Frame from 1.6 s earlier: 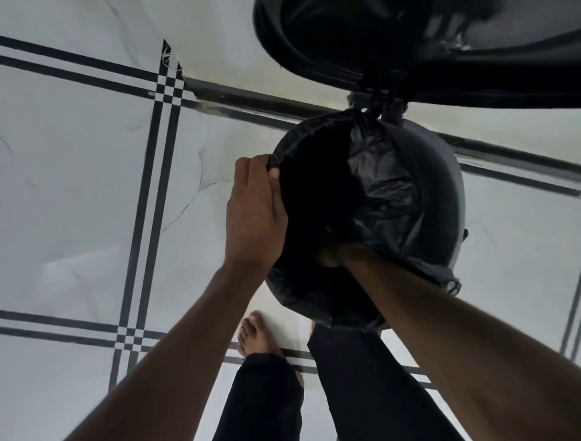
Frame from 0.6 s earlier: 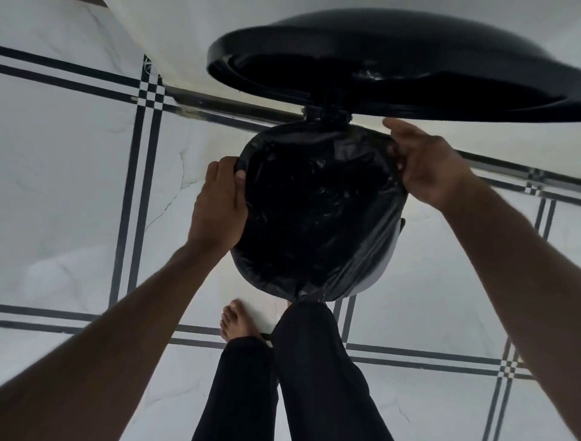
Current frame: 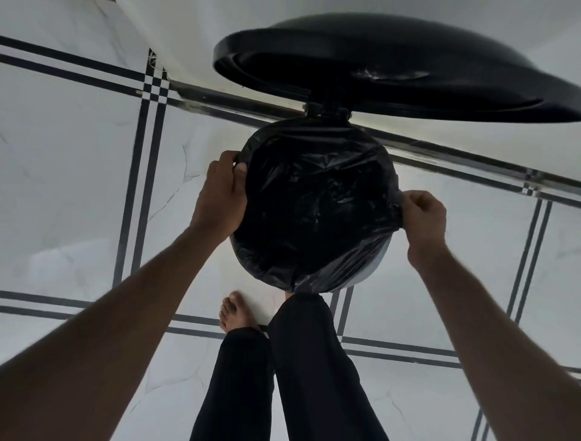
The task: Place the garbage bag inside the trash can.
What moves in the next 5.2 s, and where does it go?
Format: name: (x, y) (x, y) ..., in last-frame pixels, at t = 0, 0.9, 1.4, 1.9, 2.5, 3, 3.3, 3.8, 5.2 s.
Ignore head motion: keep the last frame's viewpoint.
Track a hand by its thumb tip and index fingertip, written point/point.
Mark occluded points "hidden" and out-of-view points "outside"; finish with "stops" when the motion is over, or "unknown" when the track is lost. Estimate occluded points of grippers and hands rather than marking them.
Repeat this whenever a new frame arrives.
left hand: (240, 162)/(243, 161) (242, 269)/(250, 264) (246, 279)/(245, 269) (239, 268)/(234, 261) (248, 275)/(248, 269) (211, 234)/(233, 237) (208, 216)/(230, 216) (205, 209)/(232, 223) (229, 188)/(234, 183)
right hand: (396, 196)/(397, 202) (386, 240)/(384, 233) (385, 245)/(394, 241) (397, 258)/(382, 250) (372, 271)/(369, 251) (409, 230)/(379, 228) (403, 236)/(391, 234) (407, 225)/(390, 228) (289, 221)/(299, 213)

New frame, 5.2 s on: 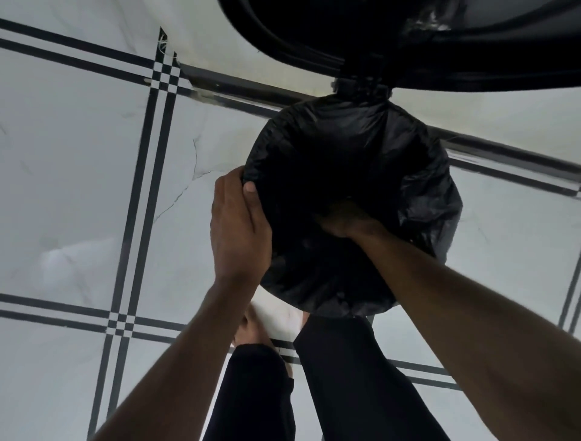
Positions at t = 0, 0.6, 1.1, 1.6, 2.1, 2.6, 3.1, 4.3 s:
black garbage bag: (350, 206) (348, 206) (344, 206) (342, 204) (342, 204) (342, 200) (345, 203) (331, 202)
left hand: (244, 184)/(250, 178) (240, 149)/(246, 161) (212, 206)/(229, 203) (204, 219)/(250, 213) (208, 245)/(251, 248) (221, 260)/(263, 263) (207, 222)/(244, 221) (250, 305)/(247, 306)
right hand: (310, 224)/(321, 215) (446, 136)/(425, 135) (477, 214)/(466, 221) (473, 230)/(415, 219) (451, 272)/(424, 273) (461, 265)/(416, 258) (470, 212)/(463, 198) (403, 114)/(389, 113)

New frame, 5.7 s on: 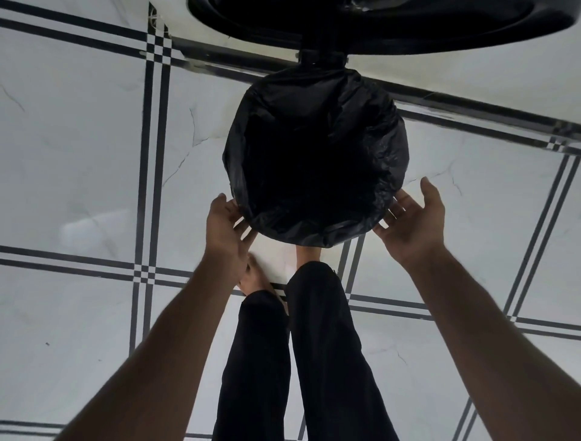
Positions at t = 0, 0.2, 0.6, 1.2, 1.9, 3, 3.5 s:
black trash can lid: (384, 21) (384, 21) (384, 21) (384, 21) (384, 21) outside (331, 146)
left hand: (225, 200)/(248, 202) (222, 201)/(244, 201) (221, 198)/(248, 200) (220, 196)/(241, 194) (213, 184)/(236, 183) (149, 87)/(161, 68) (236, 157)/(223, 129)
right hand: (418, 179)/(386, 185) (398, 215)/(374, 222) (382, 227)/(339, 225) (431, 185)/(386, 188) (422, 167)/(390, 179) outside (437, 199)/(423, 153)

